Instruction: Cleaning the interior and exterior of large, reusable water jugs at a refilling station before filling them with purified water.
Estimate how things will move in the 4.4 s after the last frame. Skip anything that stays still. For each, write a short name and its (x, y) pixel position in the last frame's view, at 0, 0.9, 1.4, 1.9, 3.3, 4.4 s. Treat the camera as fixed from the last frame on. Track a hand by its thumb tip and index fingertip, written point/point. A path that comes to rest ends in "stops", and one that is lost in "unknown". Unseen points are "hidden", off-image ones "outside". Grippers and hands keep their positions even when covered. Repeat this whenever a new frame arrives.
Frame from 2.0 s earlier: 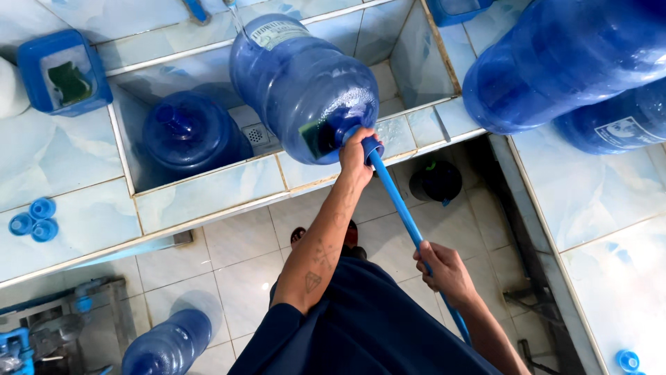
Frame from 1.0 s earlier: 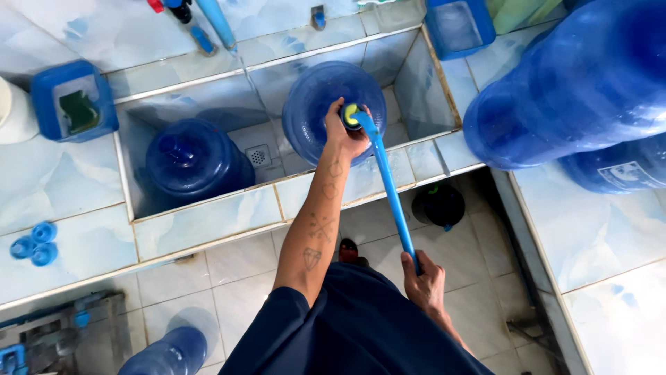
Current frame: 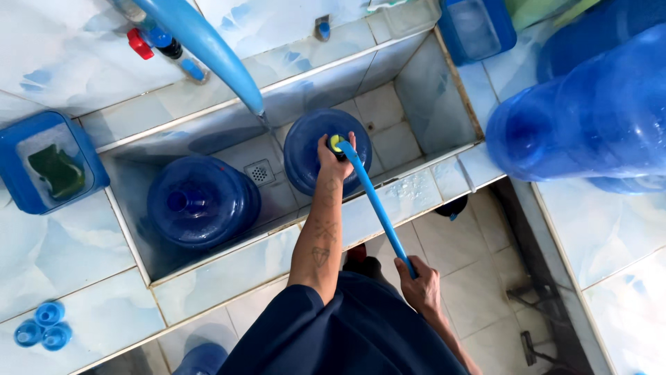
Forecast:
large blue water jug: (327, 152) (310, 155) stops
blue hooked cleaning rod: (387, 227) (366, 203) (424, 164) (400, 171) (309, 242) (262, 268)
yellow-green sponge: (336, 144) (281, 138) (269, 108) hidden hidden (156, 203)
left hand: (324, 135)/(346, 139) (259, 136)/(276, 129) (255, 83)/(258, 97) (246, 76)/(248, 87) (190, 207)/(192, 192) (159, 210)/(177, 213)
right hand: (397, 262)/(399, 267) (383, 237)/(385, 242) (429, 189)/(426, 197) (409, 192)/(408, 200) (316, 260)/(322, 263) (272, 287)/(272, 270)

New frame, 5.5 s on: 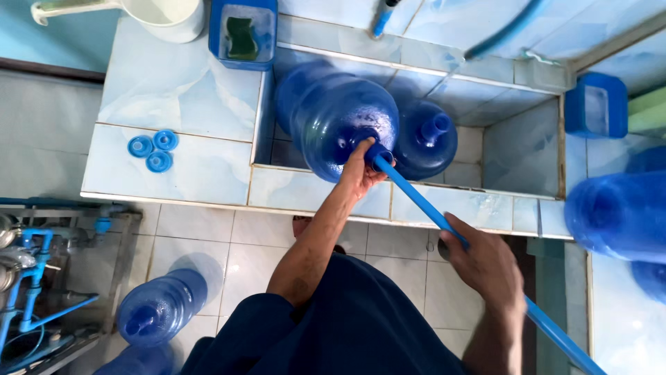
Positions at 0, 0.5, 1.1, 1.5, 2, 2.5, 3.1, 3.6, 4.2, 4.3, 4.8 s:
large blue water jug: (337, 118) (368, 132) (371, 131) (367, 129) (368, 132) (372, 135) (368, 132) (378, 135) (385, 133) (386, 132) (378, 133)
blue hooked cleaning rod: (458, 237) (405, 244) (393, 239) (388, 228) (384, 216) (382, 215) (382, 216) (383, 216) (393, 215) (393, 213) (386, 213)
yellow-green sponge: hidden (348, 120) (353, 120) (347, 113) (353, 105) (365, 105) (358, 103) (362, 105) (384, 104) (387, 103) (368, 103)
left hand: (372, 137)/(379, 151) (405, 220)/(401, 216) (409, 220)/(401, 219) (406, 225)/(399, 223) (398, 229)/(395, 230) (394, 230)/(392, 234) (398, 232)/(395, 235) (402, 240)/(399, 241) stops
right hand: (445, 233)/(445, 218) (415, 274)/(415, 281) (403, 286)/(394, 270) (393, 275)/(382, 269) (391, 265)/(375, 265) (381, 264)/(369, 266) (383, 267)/(370, 271) (387, 267)/(376, 274) (387, 258)/(375, 267) (386, 262)/(375, 271) (385, 261)/(375, 272)

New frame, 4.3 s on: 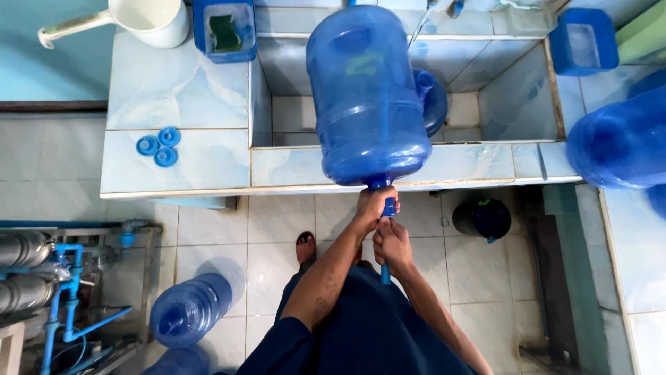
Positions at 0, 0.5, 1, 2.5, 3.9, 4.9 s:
large blue water jug: (367, 97) (359, 99) (358, 99) (352, 100) (359, 103) (354, 109)
blue hooked cleaning rod: (385, 172) (377, 172) (377, 174) (367, 176) (379, 184) (380, 185)
yellow-green sponge: (361, 66) (343, 67) (357, 66) (316, 68) (351, 70) (320, 86)
left hand: (400, 195)/(397, 199) (398, 193)/(394, 196) (388, 193)/(384, 199) (389, 198)/(384, 205) (398, 201)/(391, 206) (397, 201)/(395, 206)
right hand: (385, 219)/(376, 230) (384, 218)/(376, 230) (376, 221)/(366, 233) (377, 231)/(368, 243) (385, 233)/(374, 244) (391, 251)/(394, 237)

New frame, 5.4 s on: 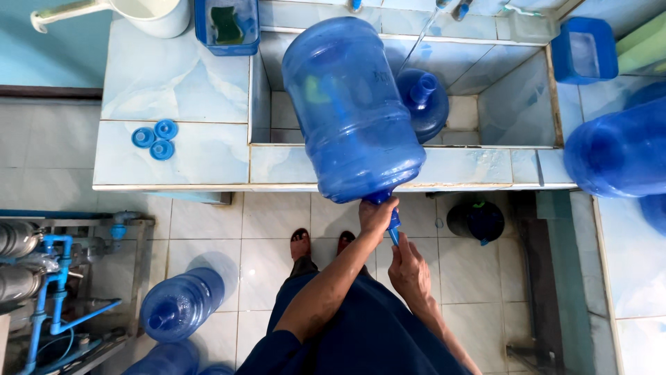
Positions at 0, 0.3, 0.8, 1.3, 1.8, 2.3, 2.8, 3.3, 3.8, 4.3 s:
large blue water jug: (353, 110) (357, 106) (367, 104) (368, 104) (381, 102) (367, 101) (368, 104) stops
blue hooked cleaning rod: (376, 187) (375, 182) (378, 174) (387, 174) (390, 171) (385, 173) (385, 176) (381, 177) (393, 209) (379, 191)
yellow-green sponge: (317, 90) (308, 62) (334, 42) (371, 36) (398, 33) (389, 39) (390, 42) (381, 42) (334, 103) (337, 93)
left hand: (400, 200)/(395, 206) (402, 202)/(398, 205) (404, 197)/(398, 203) (405, 192)/(401, 197) (403, 192)/(398, 193) (403, 191)/(396, 191) (403, 196)/(397, 194) (397, 191)/(394, 193) (403, 195)/(400, 198) (400, 200)/(396, 210)
right hand: (395, 248)/(394, 234) (396, 238)/(386, 238) (395, 235)/(384, 243) (397, 232)/(385, 243) (396, 227)/(382, 241) (397, 229)/(387, 244) (395, 231)/(384, 249) (395, 230)/(386, 249) (408, 258)/(408, 251) (392, 250)/(391, 243)

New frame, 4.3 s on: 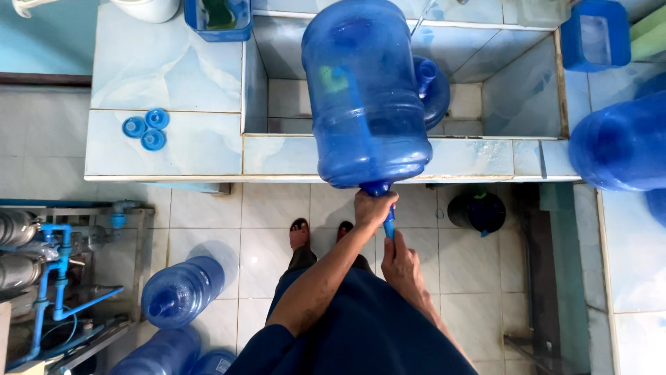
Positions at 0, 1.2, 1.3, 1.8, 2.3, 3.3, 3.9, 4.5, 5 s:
large blue water jug: (365, 94) (351, 99) (362, 89) (362, 106) (352, 94) (370, 106) (381, 107) (378, 109) (375, 105)
blue hooked cleaning rod: (377, 182) (376, 193) (381, 183) (394, 241) (395, 233) (403, 229) (396, 196) (412, 230) (410, 228)
yellow-green sponge: (333, 79) (315, 90) (326, 72) (334, 129) (332, 122) (349, 119) (346, 85) (356, 134) (377, 103)
left hand: (397, 192)/(392, 203) (400, 195)/(394, 199) (401, 192)/(397, 195) (391, 205)/(396, 193) (404, 189)/(395, 191) (409, 209)/(407, 202) (425, 204)/(421, 207) stops
right hand: (388, 243)/(388, 235) (394, 259)/(400, 252) (397, 259)/(398, 255) (405, 302)/(409, 296) (404, 294)/(416, 301) (408, 283)/(415, 289) (402, 262)/(415, 254) (409, 247)/(414, 237) (419, 241)/(406, 251)

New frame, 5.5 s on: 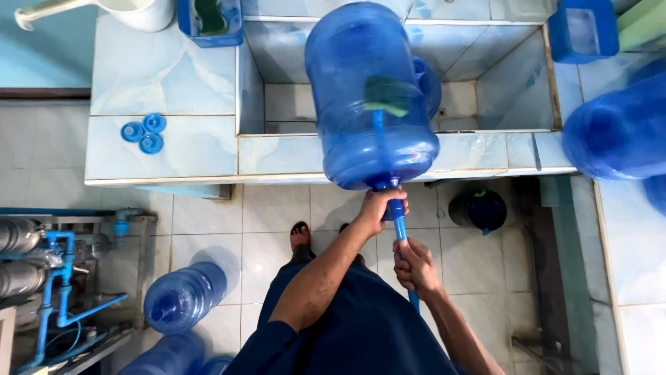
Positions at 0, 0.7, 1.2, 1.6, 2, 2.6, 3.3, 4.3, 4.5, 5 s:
large blue water jug: (370, 97) (354, 102) (360, 93) (352, 96) (342, 97) (350, 101) (351, 96) (354, 94) (337, 94) (330, 97)
blue hooked cleaning rod: (398, 208) (396, 220) (387, 213) (386, 224) (384, 215) (390, 225) (384, 208) (380, 218) (377, 221) (384, 223)
yellow-green sponge: (387, 96) (327, 118) (344, 100) (337, 117) (362, 104) (327, 119) (371, 90) (347, 109) (339, 111) (351, 116)
left hand: (409, 195)/(404, 195) (402, 191)/(399, 194) (396, 191)/(392, 193) (394, 185)/(385, 187) (393, 188)/(387, 191) (397, 193)/(391, 196) (394, 188)/(387, 190) (386, 186)/(384, 185) (389, 182)/(379, 184) (388, 172)/(381, 174)
right hand: (401, 238)/(394, 249) (395, 235)/(398, 246) (385, 237)/(387, 250) (389, 243)/(392, 256) (391, 243)/(390, 261) (387, 245)/(393, 260) (387, 235)/(385, 253) (379, 246)/(384, 262) (381, 250)/(390, 270) (391, 260)/(396, 275)

